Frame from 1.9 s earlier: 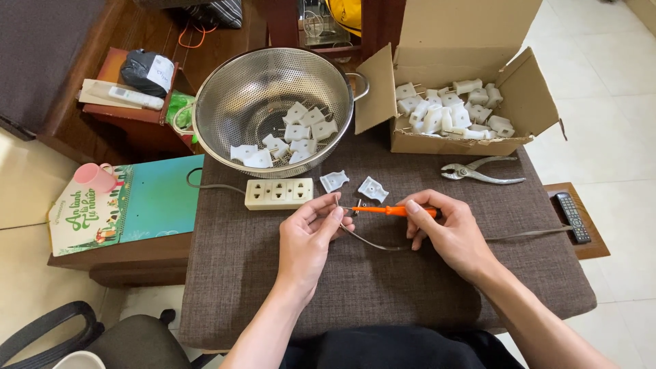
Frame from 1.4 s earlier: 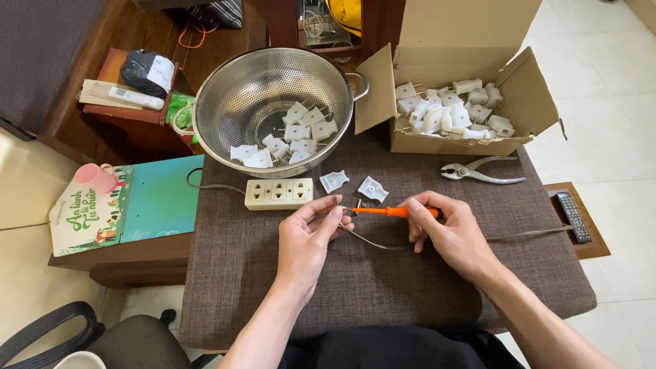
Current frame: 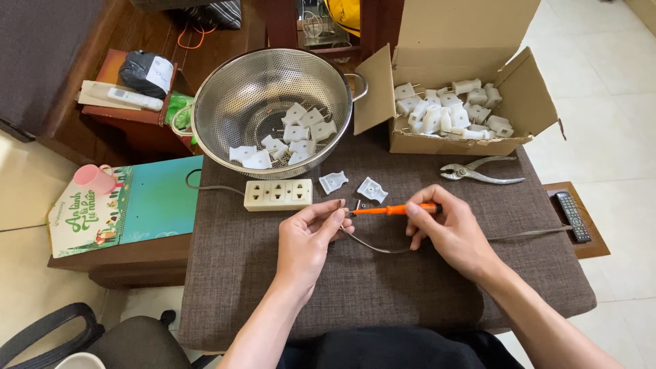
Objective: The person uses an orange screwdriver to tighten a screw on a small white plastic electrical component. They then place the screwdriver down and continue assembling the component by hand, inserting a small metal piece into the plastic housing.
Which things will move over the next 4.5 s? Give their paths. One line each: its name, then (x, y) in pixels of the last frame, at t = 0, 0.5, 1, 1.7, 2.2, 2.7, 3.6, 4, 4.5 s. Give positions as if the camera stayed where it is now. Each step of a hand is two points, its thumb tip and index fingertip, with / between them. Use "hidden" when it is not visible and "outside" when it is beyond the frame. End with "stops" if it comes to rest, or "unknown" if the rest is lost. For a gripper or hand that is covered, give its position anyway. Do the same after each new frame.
right hand: (408, 208)/(406, 210) (413, 200)/(410, 225) (403, 216)/(405, 205) (406, 211)/(400, 210) stops

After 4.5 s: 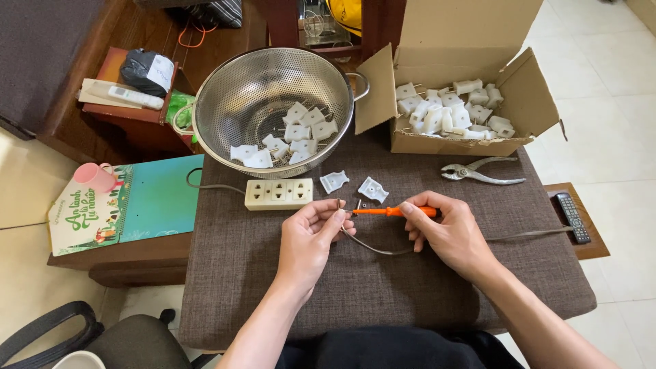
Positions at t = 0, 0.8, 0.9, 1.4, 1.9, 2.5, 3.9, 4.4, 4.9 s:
orange screwdriver: (395, 211) (393, 211) (393, 209) (396, 192) (385, 197) (391, 200) stops
grey electrical cord: (395, 253) (394, 254) (394, 253) (395, 251) (383, 239) hidden hidden hidden (448, 84)
right hand: (403, 207)/(400, 214) (402, 208)/(398, 212) (404, 206)/(399, 211) (409, 202)/(404, 184) (391, 229)/(385, 212) (451, 148)/(441, 158) (407, 60)/(400, 49) (415, 67)/(401, 63) (547, 99)/(540, 94)

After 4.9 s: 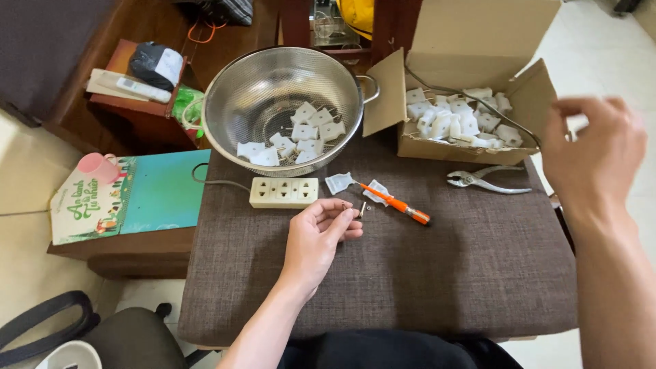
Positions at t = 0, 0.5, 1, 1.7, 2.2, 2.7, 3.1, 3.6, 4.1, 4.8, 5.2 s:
orange screwdriver: (397, 204) (397, 204) (408, 200) (448, 189) stops
small metal plug pin: hidden hidden (363, 215) hidden hidden (348, 205) (349, 206) (351, 209) (355, 211) (360, 215) (364, 213)
left hand: (354, 211)/(353, 208) (352, 213)/(354, 204) (365, 226)/(367, 221) (346, 211)/(349, 194) (358, 217)/(362, 202) (351, 211)/(357, 196) (352, 213)/(357, 200) (354, 216)/(359, 204) (348, 214)/(357, 202) (348, 215)/(356, 209) (354, 213)/(360, 207)
right hand: (559, 111)/(552, 105) (420, 203)/(417, 185) (415, 212)/(416, 200) (402, 208)/(396, 192) (397, 209)/(389, 195) (367, 220)/(364, 216) (367, 222)/(367, 217) (370, 218)/(373, 217) (362, 232)/(368, 224) (366, 226)/(370, 222) (372, 218)/(376, 215)

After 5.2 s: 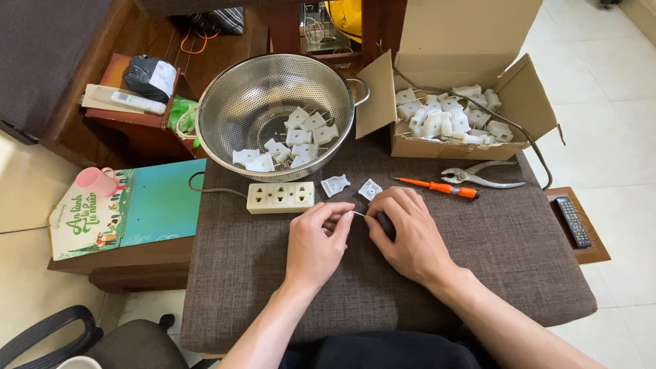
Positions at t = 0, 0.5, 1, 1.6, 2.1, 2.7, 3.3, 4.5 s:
left hand: (349, 215)/(354, 209) (355, 217)/(358, 210) (357, 218)/(361, 214) (356, 217)/(358, 216) (354, 216)/(355, 213) (351, 214)/(352, 211) (333, 201)/(335, 207) (345, 206)/(345, 210)
right hand: (368, 219)/(371, 216) (368, 215)/(369, 214) (368, 217)/(369, 215) (365, 220)/(363, 213) (369, 217)/(362, 210) (361, 225)/(354, 213) (394, 201)/(387, 189) (369, 219)/(373, 216)

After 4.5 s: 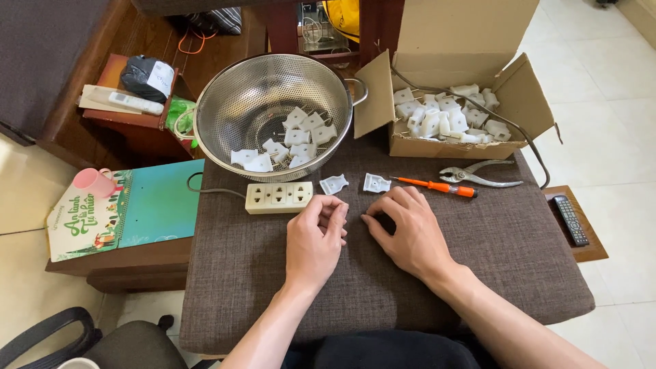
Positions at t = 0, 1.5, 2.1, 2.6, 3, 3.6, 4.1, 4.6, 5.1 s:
white plastic plug housing half: (376, 183) (378, 205) (373, 222) (378, 222) (371, 224) stops
left hand: (343, 206)/(343, 209) (349, 210)/(349, 212) (357, 218)/(355, 216) (359, 218)/(359, 217) (359, 220)/(362, 214) (357, 216)/(361, 216) stops
right hand: (367, 218)/(371, 215) (373, 213)/(371, 196) (367, 221)/(362, 212) (364, 224)/(365, 217) (372, 213)/(371, 217) (368, 219)/(368, 212) (370, 216)/(366, 214) (367, 214)/(365, 212) (368, 216)/(366, 208)

